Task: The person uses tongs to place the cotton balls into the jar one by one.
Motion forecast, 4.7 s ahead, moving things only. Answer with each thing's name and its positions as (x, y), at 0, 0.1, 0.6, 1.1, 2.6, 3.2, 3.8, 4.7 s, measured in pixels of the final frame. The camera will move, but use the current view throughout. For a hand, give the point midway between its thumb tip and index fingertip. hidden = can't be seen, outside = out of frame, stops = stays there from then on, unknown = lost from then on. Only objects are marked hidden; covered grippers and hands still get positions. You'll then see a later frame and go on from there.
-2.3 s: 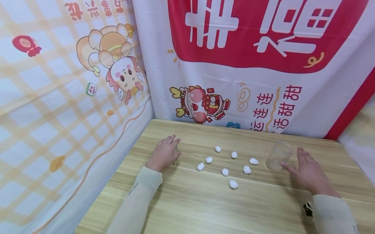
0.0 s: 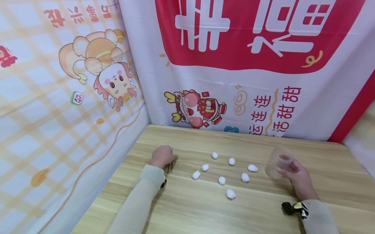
metal tweezers: (171, 161) (171, 161) (171, 161) (170, 157) (173, 156) (175, 155) (176, 154) (182, 155)
left hand: (170, 157) (170, 157) (168, 157) (166, 157) (171, 149) (172, 149) (172, 150) (178, 150)

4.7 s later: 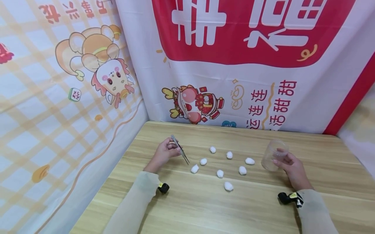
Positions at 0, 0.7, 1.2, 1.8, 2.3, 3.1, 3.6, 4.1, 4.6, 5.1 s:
metal tweezers: (180, 150) (185, 151) (186, 153) (188, 154) (188, 155) (189, 151) (193, 147) (196, 143) (203, 139) (210, 136)
white cotton ball: (195, 169) (195, 169) (195, 169) (195, 171) (195, 171) (197, 168) (201, 165) (204, 162) (211, 157) (218, 155)
left hand: (177, 146) (182, 146) (184, 148) (185, 151) (185, 150) (186, 147) (190, 143) (194, 138) (200, 134) (207, 131)

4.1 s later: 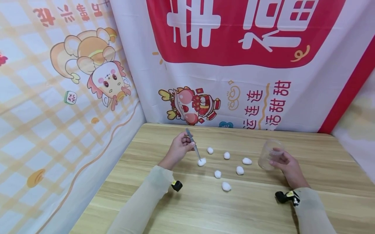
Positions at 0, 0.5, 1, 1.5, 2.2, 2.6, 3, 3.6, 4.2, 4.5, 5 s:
metal tweezers: (193, 144) (199, 140) (206, 137) (213, 136) (224, 134) (228, 132) (232, 131) (240, 128) (247, 127) (250, 126) (254, 123)
white cotton ball: (201, 162) (208, 158) (214, 155) (221, 155) (232, 153) (235, 151) (240, 151) (248, 148) (255, 147) (258, 144) (263, 141)
left hand: (191, 139) (197, 135) (204, 132) (211, 131) (222, 129) (226, 128) (230, 127) (237, 124) (244, 123) (246, 122) (251, 119)

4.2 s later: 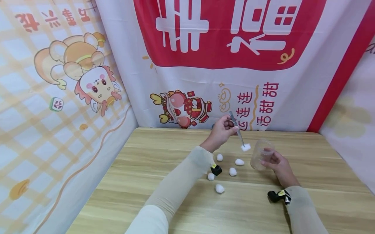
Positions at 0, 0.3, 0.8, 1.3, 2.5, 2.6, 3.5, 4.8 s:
metal tweezers: (237, 129) (240, 127) (244, 124) (249, 124) (253, 127) (254, 128) (250, 130) (238, 134)
white cotton ball: (246, 148) (249, 145) (254, 142) (259, 142) (264, 145) (264, 145) (261, 145) (258, 161)
left hand: (234, 125) (236, 123) (241, 121) (246, 120) (251, 123) (251, 123) (247, 125) (236, 130)

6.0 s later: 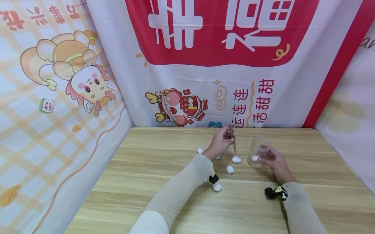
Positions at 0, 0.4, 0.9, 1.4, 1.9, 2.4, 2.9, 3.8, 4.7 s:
metal tweezers: (233, 139) (234, 140) (235, 143) (235, 146) (236, 147) (235, 146) (234, 143) (235, 137) (239, 134)
white cotton ball: (236, 160) (236, 160) (236, 160) (236, 160) (237, 162) (237, 160) (236, 158) (237, 154) (243, 149)
left hand: (231, 135) (233, 138) (233, 141) (234, 142) (234, 144) (233, 142) (232, 140) (232, 135) (237, 131)

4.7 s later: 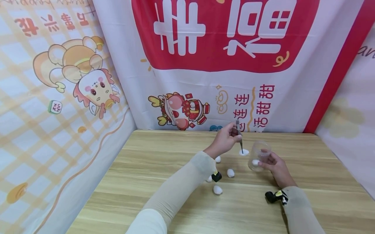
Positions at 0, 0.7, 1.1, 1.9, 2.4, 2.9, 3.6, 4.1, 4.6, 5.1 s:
metal tweezers: (240, 136) (246, 134) (250, 133) (252, 132) (254, 130) (255, 130) (254, 132) (252, 132) stops
white cotton ball: (244, 152) (251, 150) (254, 149) (258, 148) (260, 145) (262, 144) (261, 147) (259, 146) (258, 145) (254, 160)
left hand: (238, 134) (244, 130) (247, 130) (250, 129) (252, 126) (253, 125) (252, 128) (250, 128) stops

